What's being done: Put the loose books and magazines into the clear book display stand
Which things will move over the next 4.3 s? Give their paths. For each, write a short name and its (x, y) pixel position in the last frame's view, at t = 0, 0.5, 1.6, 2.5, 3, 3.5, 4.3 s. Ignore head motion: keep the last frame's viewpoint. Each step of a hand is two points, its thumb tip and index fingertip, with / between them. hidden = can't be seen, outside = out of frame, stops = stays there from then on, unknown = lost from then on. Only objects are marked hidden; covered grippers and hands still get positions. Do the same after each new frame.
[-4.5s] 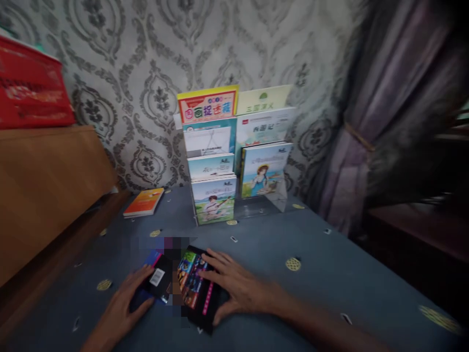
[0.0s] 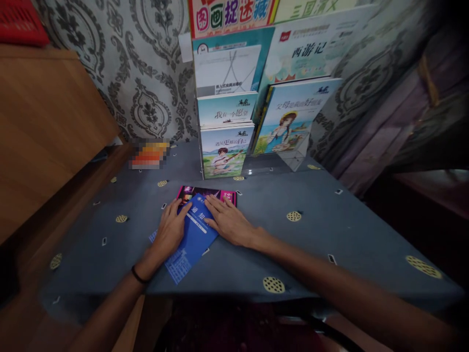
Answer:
blue booklet: (188, 236) (191, 235) (192, 233) (191, 232) (186, 222) (207, 212) (315, 96)
left hand: (179, 215)/(190, 203) (187, 217)/(187, 203) (177, 214)/(178, 201) (175, 212)/(175, 201) (172, 206)/(169, 201) (197, 189)/(196, 189) (278, 120)/(275, 127)

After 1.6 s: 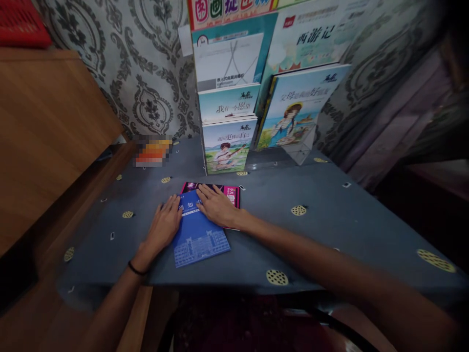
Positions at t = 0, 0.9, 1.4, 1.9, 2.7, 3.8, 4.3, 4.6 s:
blue booklet: (196, 229) (196, 227) (190, 218) (211, 207) (323, 84) (313, 107) (318, 98) (316, 96)
left hand: (181, 210)/(182, 198) (179, 208)/(179, 197) (176, 202)/(173, 198) (200, 184)/(199, 185) (281, 113)/(278, 121) (287, 102)/(291, 106) (297, 95)/(292, 94) (295, 82)/(286, 86)
right hand: (197, 205)/(194, 191) (207, 310)/(187, 298) (212, 244)/(205, 218) (243, 200)/(236, 202) (355, 89)/(343, 97) (340, 98)/(331, 105) (331, 106)/(326, 109) (340, 100)/(336, 100)

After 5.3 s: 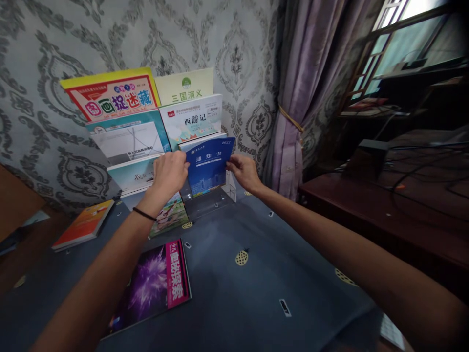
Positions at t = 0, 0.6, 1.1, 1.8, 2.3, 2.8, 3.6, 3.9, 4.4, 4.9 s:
left hand: (186, 163)/(182, 164) (187, 165)/(184, 166) (186, 163)/(187, 164) (184, 163)/(184, 166) (184, 162)/(184, 166) (189, 166)/(187, 171) (181, 156)/(191, 141) (180, 154)/(191, 142) (177, 153)/(189, 139) (121, 206)/(131, 189)
right hand: (226, 164)/(223, 164) (227, 166)/(223, 167) (226, 165)/(224, 169) (225, 165)/(223, 169) (225, 164)/(225, 168) (226, 164)/(224, 168) (227, 164)/(226, 164) (221, 156)/(215, 146) (210, 149)/(203, 137) (193, 160)/(186, 140)

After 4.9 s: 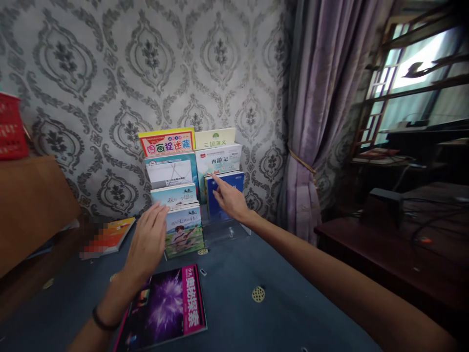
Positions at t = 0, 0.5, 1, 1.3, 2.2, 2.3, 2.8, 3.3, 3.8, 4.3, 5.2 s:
orange illustrated book: (108, 238) (108, 238) (108, 238) (108, 238) (110, 233) (110, 233) (97, 278) (101, 299) (100, 309) outside (87, 312)
left hand: (163, 223)/(170, 209) (129, 291)/(132, 277) (129, 297)/(137, 279) (136, 286)/(143, 274) (112, 243)/(108, 245) (111, 243)/(107, 245) (107, 298)/(99, 305) (121, 275)/(126, 260) (99, 268)/(95, 275) (80, 299)/(72, 322) (48, 278)/(25, 312)
right hand: (216, 192)/(212, 175) (187, 264)/(180, 253) (170, 297)/(169, 277) (166, 319)/(160, 297) (167, 344)/(155, 309) (167, 345)/(156, 309) (166, 341)/(155, 310) (164, 342)/(155, 310) (159, 346)/(153, 310) (99, 350)/(110, 320) (100, 326)/(107, 317)

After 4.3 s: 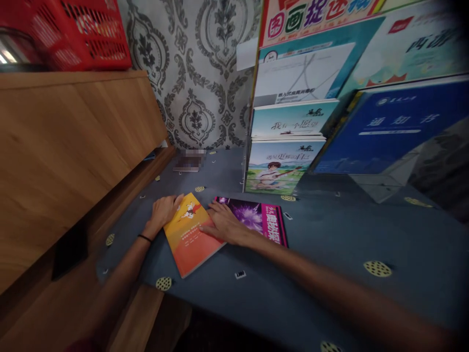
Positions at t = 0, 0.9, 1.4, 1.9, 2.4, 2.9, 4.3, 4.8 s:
orange illustrated book: (193, 233) (189, 206) (205, 247) (216, 248) (217, 250) (227, 250) (252, 237) (254, 237)
left hand: (182, 195)/(177, 205) (171, 172)/(160, 189) (190, 206)/(190, 227) (220, 239)/(217, 216) (205, 235)/(204, 219) (217, 219)/(206, 226) (219, 201)/(233, 205) unknown
right hand: (199, 228)/(203, 215) (211, 218)/(210, 214) (242, 251)/(219, 247) (224, 246)/(214, 227) (224, 236)/(226, 214) (200, 311)/(188, 284) (268, 223)/(255, 218) (270, 221)/(259, 216)

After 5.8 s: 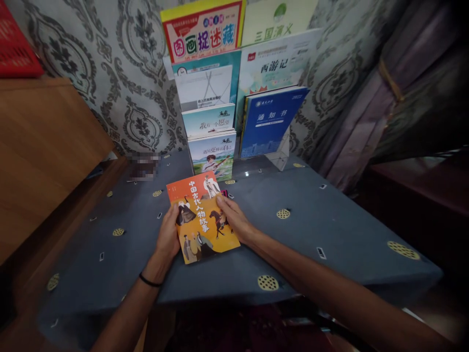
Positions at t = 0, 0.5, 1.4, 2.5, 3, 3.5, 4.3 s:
orange illustrated book: (202, 217) (169, 230) (237, 179) (287, 106) (280, 125) (279, 135) (267, 148)
left hand: (182, 201)/(186, 200) (142, 220)/(154, 206) (216, 163)/(220, 164) (269, 103)/(261, 114) (265, 121)/(258, 129) (263, 132)/(257, 137) (252, 153)/(250, 148)
right hand: (214, 195)/(207, 200) (185, 262)/(177, 239) (267, 183)/(256, 182) (315, 114)/(298, 118) (297, 134)/(284, 136) (292, 143)/(283, 143) (287, 152)/(284, 147)

